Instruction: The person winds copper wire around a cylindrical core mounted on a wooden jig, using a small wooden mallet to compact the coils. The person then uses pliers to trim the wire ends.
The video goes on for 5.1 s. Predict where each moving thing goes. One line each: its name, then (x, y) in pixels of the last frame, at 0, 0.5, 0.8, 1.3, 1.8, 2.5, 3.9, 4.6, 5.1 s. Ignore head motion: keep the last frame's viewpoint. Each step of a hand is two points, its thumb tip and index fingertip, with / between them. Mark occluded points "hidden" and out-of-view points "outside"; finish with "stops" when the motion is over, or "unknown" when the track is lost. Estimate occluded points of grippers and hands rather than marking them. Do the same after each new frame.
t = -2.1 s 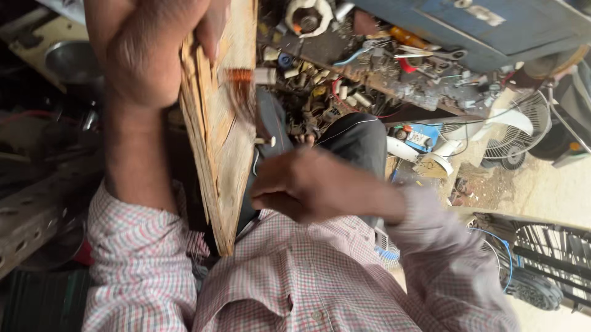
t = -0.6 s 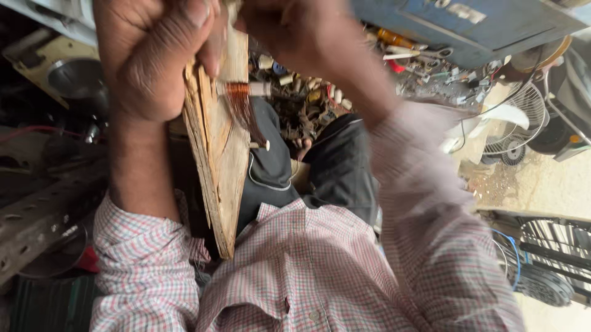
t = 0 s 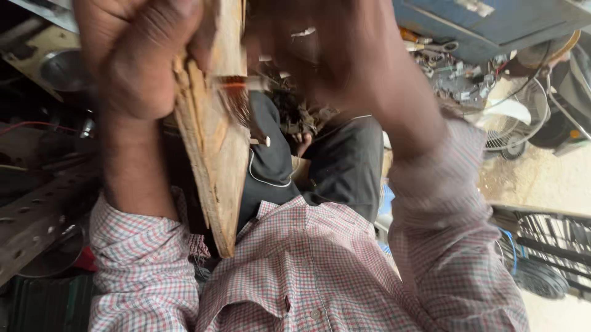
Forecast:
plywood winding jig with pegs: (218, 124) (208, 118) (212, 125) (208, 124) (209, 118) (216, 128) (206, 113) (215, 125) (203, 111)
copper wire coil: (238, 103) (237, 100) (237, 98) (228, 103) (234, 97) (239, 104) (232, 93) (241, 95) (235, 92)
left hand: outside/(198, 49) outside/(193, 50) outside/(194, 25) (176, 5)/(201, 52) (158, 0)/(180, 48) outside/(206, 20) outside/(170, 30) outside/(199, 4) outside/(163, 31)
right hand: (274, 66)/(270, 70) (273, 191)/(274, 189) (266, 41)/(270, 44) (279, 169)/(253, 170) (290, 137)/(281, 137) (271, 109)/(261, 90) (272, 119)/(274, 118) (258, 48)/(262, 52) (291, 118)/(285, 127)

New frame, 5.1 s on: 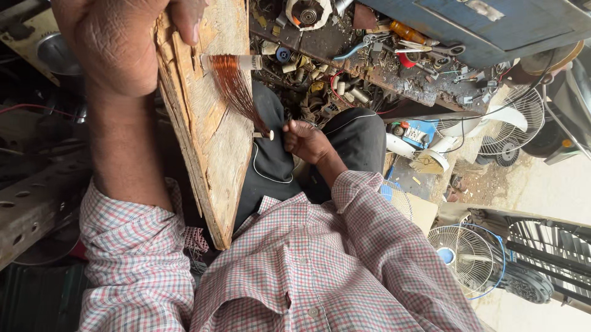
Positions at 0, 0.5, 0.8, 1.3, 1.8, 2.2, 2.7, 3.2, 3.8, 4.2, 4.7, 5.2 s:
plywood winding jig with pegs: (211, 103) (215, 105) (227, 115) (201, 105) (214, 104) (225, 117) (211, 104) (207, 102) (206, 111) (219, 119) (208, 106) (202, 111)
copper wire coil: (236, 88) (240, 89) (244, 93) (228, 90) (237, 88) (245, 99) (238, 89) (234, 87) (234, 88) (240, 96) (231, 87) (232, 88)
left hand: outside/(174, 17) outside/(194, 21) outside/(217, 41) outside/(164, 26) outside/(188, 17) outside/(208, 25) outside/(195, 27) outside/(182, 7) outside/(182, 24) outside/(212, 9) outside/(178, 21) outside/(182, 24)
right hand: (292, 117)/(285, 126) (265, 147)/(268, 143) (308, 122)/(298, 122) (271, 169)/(271, 167) (271, 115)/(272, 113) (275, 71)/(273, 70) (262, 180)/(269, 180) (266, 137)/(264, 135) (264, 128)/(266, 125) (266, 99)/(270, 103) (265, 171)/(266, 168) (266, 118)/(268, 126)

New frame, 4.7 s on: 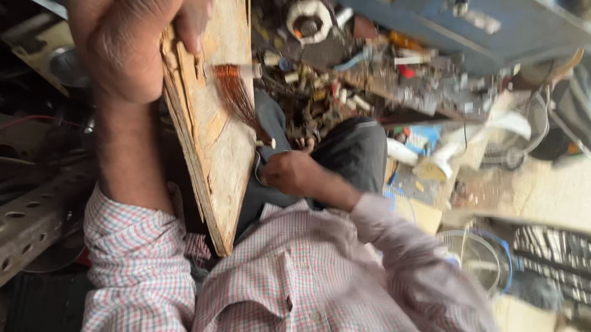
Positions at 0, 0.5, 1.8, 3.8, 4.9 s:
plywood winding jig with pegs: (216, 114) (211, 120) (218, 128) (224, 129) (232, 128)
copper wire coil: (236, 96) (237, 97) (243, 98) (243, 98) (251, 103)
left hand: outside/(189, 36) outside/(192, 39) outside/(203, 28) outside/(200, 10) outside/(227, 29)
right hand: (269, 177)/(269, 175) (269, 125)/(272, 133) (270, 121)/(275, 128) (270, 88)/(279, 93) (287, 136)/(295, 131)

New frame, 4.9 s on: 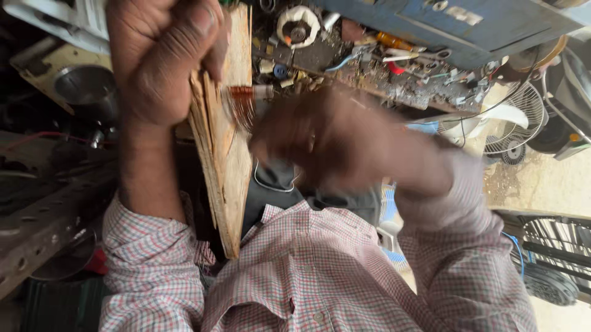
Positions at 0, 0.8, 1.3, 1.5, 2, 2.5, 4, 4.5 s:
plywood winding jig with pegs: (224, 131) (230, 131) (211, 117) (217, 130) (202, 101) (200, 106) (208, 141) (211, 123)
copper wire coil: (243, 109) (248, 117) (213, 119) (235, 124) (208, 119) (204, 117) hidden (232, 106)
left hand: (201, 9)/(215, 43) (174, 19)/(178, 26) (147, 44)/(157, 61) (155, 45)/(167, 61) (141, 28)/(154, 51) (125, 22)/(137, 40) (170, 10)/(186, 31) (169, 11)/(193, 57)
right hand: (279, 138)/(286, 132) (252, 74)/(247, 54) (242, 213)/(242, 211) (238, 95)/(230, 81) (240, 199)/(241, 191) (244, 102)/(239, 99) unknown

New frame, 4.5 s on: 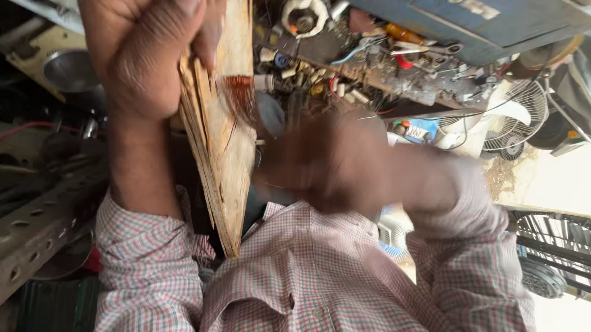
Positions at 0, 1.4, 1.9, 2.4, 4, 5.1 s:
plywood winding jig with pegs: (223, 122) (252, 131) (239, 123) (227, 127) (235, 132) (240, 128)
copper wire coil: (242, 100) (264, 108) (251, 99) (244, 100) (248, 102) (251, 101)
left hand: outside/(203, 49) (232, 9)/(239, 31) outside/(226, 18) outside/(205, 25) outside/(218, 13) outside/(235, 2)
right hand: (282, 169)/(281, 172) (298, 90)/(285, 73) (292, 189)/(301, 185) (275, 168)/(275, 166) (274, 96)/(267, 86) (281, 45)/(275, 45)

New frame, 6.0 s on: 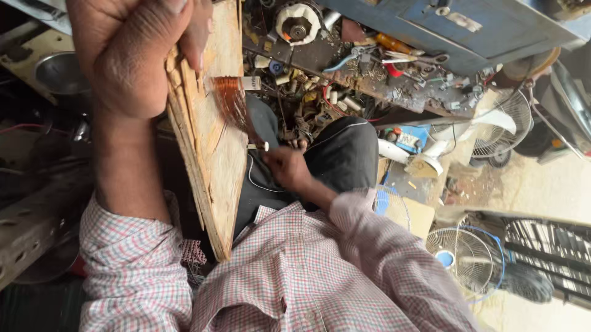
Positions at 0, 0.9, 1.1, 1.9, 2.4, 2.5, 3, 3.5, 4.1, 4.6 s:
plywood winding jig with pegs: (211, 124) (227, 131) (224, 133) (218, 125) (210, 123) (208, 121) (197, 112) (183, 111) (175, 115) (185, 111)
copper wire coil: (235, 107) (245, 110) (239, 111) (239, 104) (235, 106) (234, 106) (223, 113) (203, 114) (190, 114) (206, 114)
left hand: outside/(200, 38) (207, 9)/(220, 33) outside/(211, 25) outside/(210, 49) (150, 24)/(175, 59) (141, 27)/(168, 60) (137, 47)/(160, 72) (108, 56)/(135, 76) (92, 75)/(121, 90) (68, 50)/(104, 76)
right hand: (265, 158)/(272, 161) (287, 107)/(266, 94) (268, 71)/(261, 75) (269, 101)/(260, 81) (288, 120)/(292, 105) (275, 129)/(271, 109) (285, 129)/(286, 119) (310, 70)/(309, 82) (315, 112)/(340, 99) (218, 76)/(226, 37)

